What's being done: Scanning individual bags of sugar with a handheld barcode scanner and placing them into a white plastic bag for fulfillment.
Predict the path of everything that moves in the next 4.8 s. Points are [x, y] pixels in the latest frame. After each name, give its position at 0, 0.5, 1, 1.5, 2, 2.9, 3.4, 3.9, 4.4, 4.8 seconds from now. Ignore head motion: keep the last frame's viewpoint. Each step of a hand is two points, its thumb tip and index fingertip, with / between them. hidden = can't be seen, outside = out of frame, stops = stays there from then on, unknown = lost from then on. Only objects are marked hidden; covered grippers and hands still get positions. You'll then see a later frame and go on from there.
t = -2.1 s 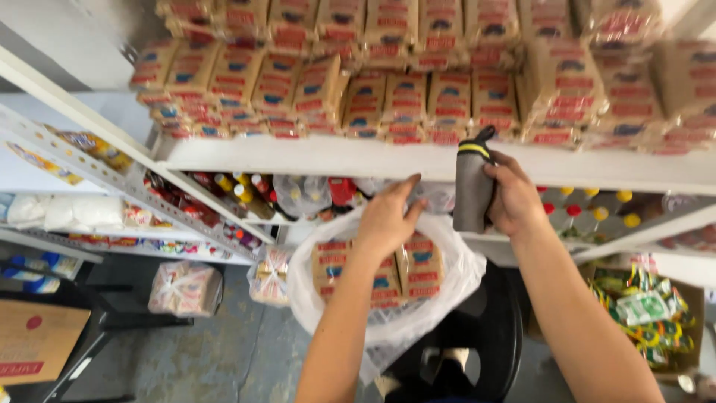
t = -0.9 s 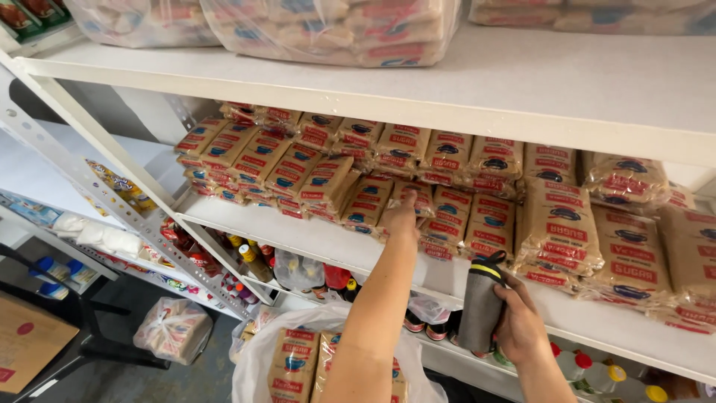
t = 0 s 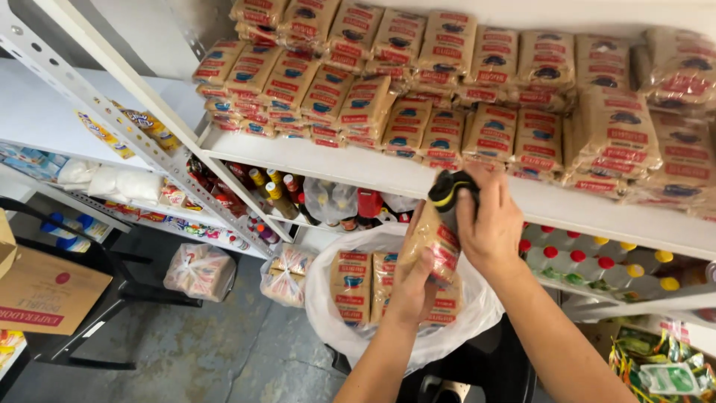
gray cloth with yellow stripe and black loop: [451, 199] [386, 243] [460, 218] [433, 250] [376, 302] [406, 241] [426, 247] [428, 257] [435, 264] [464, 254]
brown sugar packet with red label: [430, 246] [411, 227] [391, 246] [374, 226] [362, 251] [335, 268] [371, 284] [381, 274] [377, 276] [384, 284]
left hand: [435, 251]/[427, 208] [373, 262]/[397, 233] [387, 253]/[390, 223] [358, 225]/[356, 214] [350, 235]/[383, 204] [340, 238]/[379, 226] [379, 261]/[378, 251] [392, 254]/[379, 250] [400, 263]/[394, 236] [404, 266]/[397, 238]
right hand: [463, 192]/[470, 168] [388, 241]/[393, 223] [454, 181]/[447, 179] [411, 259]/[415, 227] [379, 329]/[357, 283] [409, 229]/[413, 219] [424, 215]/[428, 210] [429, 225]/[433, 222] [437, 224]/[439, 222] [475, 209]/[453, 218]

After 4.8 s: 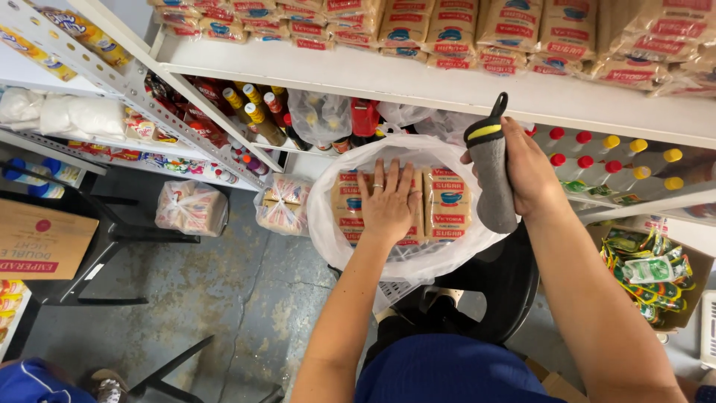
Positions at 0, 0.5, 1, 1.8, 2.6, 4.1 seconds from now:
gray cloth with yellow stripe and black loop: [491, 174] [498, 145] [530, 103] [540, 109] [520, 132] [477, 233]
brown sugar packet with red label: [510, 20] [510, 20] [510, 20] [499, 26] [490, 114] [467, 177]
left hand: [418, 192]/[408, 163] [438, 188]/[424, 166] [494, 92]/[471, 52] [500, 42]/[463, 37] [448, 117]/[475, 95] [433, 147]/[442, 127]
right hand: [507, 119]/[479, 133] [524, 122]/[505, 108] [562, 87]/[566, 68] [571, 86]/[574, 65] [543, 123]/[557, 83] [491, 164]/[464, 158]

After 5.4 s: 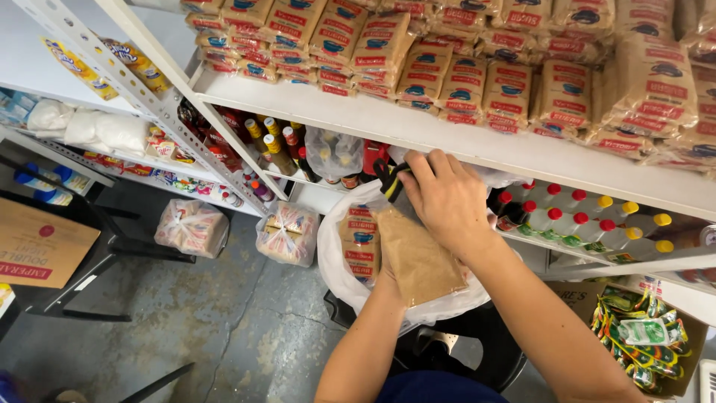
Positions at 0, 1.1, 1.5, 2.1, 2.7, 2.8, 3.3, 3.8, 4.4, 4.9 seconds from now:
gray cloth with yellow stripe and black loop: [399, 193] [457, 214] [458, 219] [453, 230] [438, 243] [437, 242] [433, 242] [451, 222] [505, 161] [563, 164]
brown sugar packet with red label: [418, 255] [355, 227] [400, 244] [354, 227] [359, 233] [360, 234] [360, 240] stops
left hand: [400, 203]/[433, 184] [319, 200]/[351, 208] [386, 230]/[396, 225] [344, 209]/[329, 190] [350, 216]/[340, 200] [368, 223]/[366, 198] [383, 229]/[372, 197] [387, 191]/[381, 170] [461, 159]/[459, 145] [526, 140]/[519, 117]
right hand: [400, 176]/[409, 160] [467, 176]/[472, 167] [469, 182]/[470, 174] [463, 191]/[465, 183] [439, 203]/[435, 202] [438, 202]/[434, 201] [431, 204]/[422, 211] [448, 188]/[440, 190] [526, 139]/[504, 139] [598, 149]/[599, 136]

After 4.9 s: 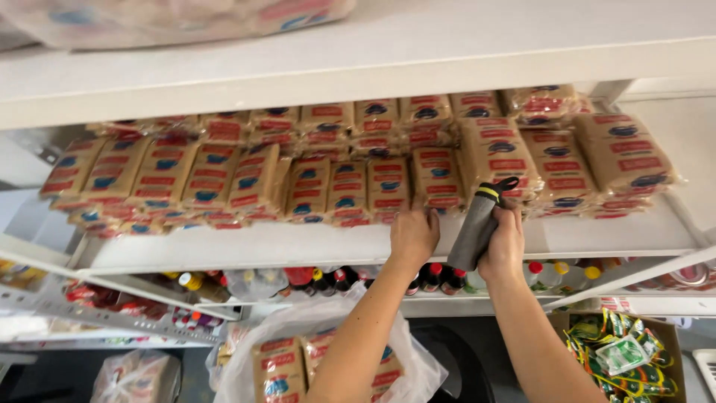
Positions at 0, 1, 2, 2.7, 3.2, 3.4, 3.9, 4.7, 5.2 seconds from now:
gray cloth with yellow stripe and black loop: [474, 228] [489, 244] [331, 391] [367, 310] [410, 324] [424, 328] outside [350, 347] [405, 326]
brown sugar packet with red label: [437, 179] [431, 177] [298, 380] outside [367, 379] [372, 387] [314, 365] [287, 387] [319, 359]
left hand: [434, 214]/[424, 193] [432, 181]/[405, 172] [289, 363]/[311, 288] [312, 358]/[319, 314] [358, 326]/[348, 295] [353, 326]/[342, 290] [288, 331]/[344, 288] [256, 340]/[302, 299] [279, 329]/[312, 319]
right hand: [498, 209]/[496, 196] [509, 224]/[500, 209] [357, 379]/[335, 363] [379, 287]/[377, 264] [400, 304]/[367, 293] [420, 300]/[391, 287] [333, 393]/[318, 371] [363, 339]/[353, 321] [403, 291]/[403, 275]

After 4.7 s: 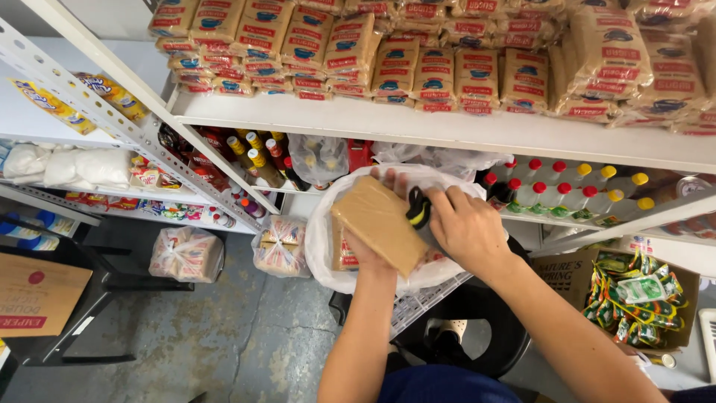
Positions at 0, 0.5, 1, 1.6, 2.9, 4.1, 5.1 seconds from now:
gray cloth with yellow stripe and black loop: [423, 215] [476, 204] [488, 228] [499, 223] [490, 220] [498, 167] [533, 172]
brown sugar packet with red label: [381, 224] [385, 229] [416, 210] [452, 222] [442, 223] [453, 227] [453, 227]
left hand: [338, 200]/[381, 171] [343, 208]/[372, 205] [412, 195]/[398, 183] [450, 217]/[439, 199] [481, 237]/[464, 200] [468, 197]/[464, 195] [489, 125]/[492, 127]
right hand: [435, 210]/[430, 192] [480, 172]/[482, 159] [501, 195]/[482, 192] [521, 184]/[508, 175] [508, 183]/[496, 175] [515, 141]/[503, 134] [560, 149]/[540, 147]

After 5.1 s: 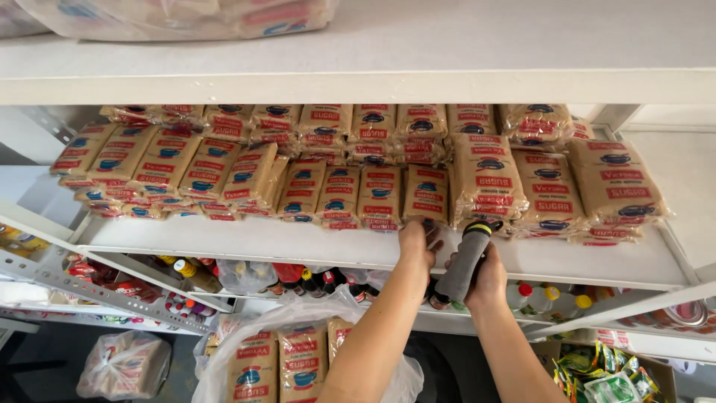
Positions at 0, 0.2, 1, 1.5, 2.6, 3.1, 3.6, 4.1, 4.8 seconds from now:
gray cloth with yellow stripe and black loop: [464, 264] [469, 265] [439, 282] [302, 310] [300, 371] outside [261, 328] [301, 352] [365, 344]
brown sugar packet with red label: [426, 194] [427, 190] [353, 289] [261, 359] [185, 371] outside outside outside [280, 377]
left hand: [423, 214]/[428, 215] [420, 191]/[433, 207] [356, 290]/[363, 252] [314, 345]/[326, 301] [238, 315]/[294, 277] [249, 325]/[309, 291] [287, 326]/[326, 306] [243, 327]/[278, 291] [310, 309]/[323, 317]
right hand: [487, 241]/[468, 238] [494, 246]/[472, 242] [462, 252]/[462, 241] [318, 299]/[313, 277] [296, 377]/[282, 347] outside [251, 309]/[262, 297] [296, 330]/[307, 314] [352, 301]/[366, 293]

